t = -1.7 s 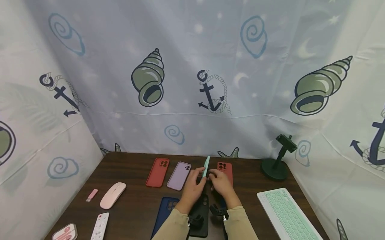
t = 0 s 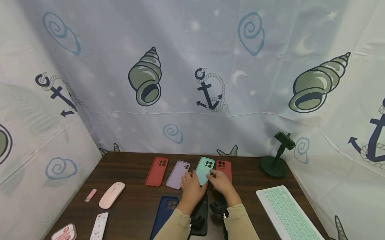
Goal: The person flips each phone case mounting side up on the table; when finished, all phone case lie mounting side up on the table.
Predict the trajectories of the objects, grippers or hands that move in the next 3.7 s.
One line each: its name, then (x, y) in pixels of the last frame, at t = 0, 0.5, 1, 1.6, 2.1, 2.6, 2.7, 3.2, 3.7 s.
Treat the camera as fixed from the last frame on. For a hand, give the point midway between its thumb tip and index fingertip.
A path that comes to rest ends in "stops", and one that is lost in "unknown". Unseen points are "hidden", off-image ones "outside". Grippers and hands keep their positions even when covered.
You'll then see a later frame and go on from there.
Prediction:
left hand: (195, 176) (201, 174) (213, 171) (216, 175) (217, 178) (217, 179) (218, 179) (220, 177) (220, 175)
right hand: (203, 172) (204, 171) (220, 167) (229, 172) (228, 171) (227, 171) (227, 170) (224, 168) (222, 168)

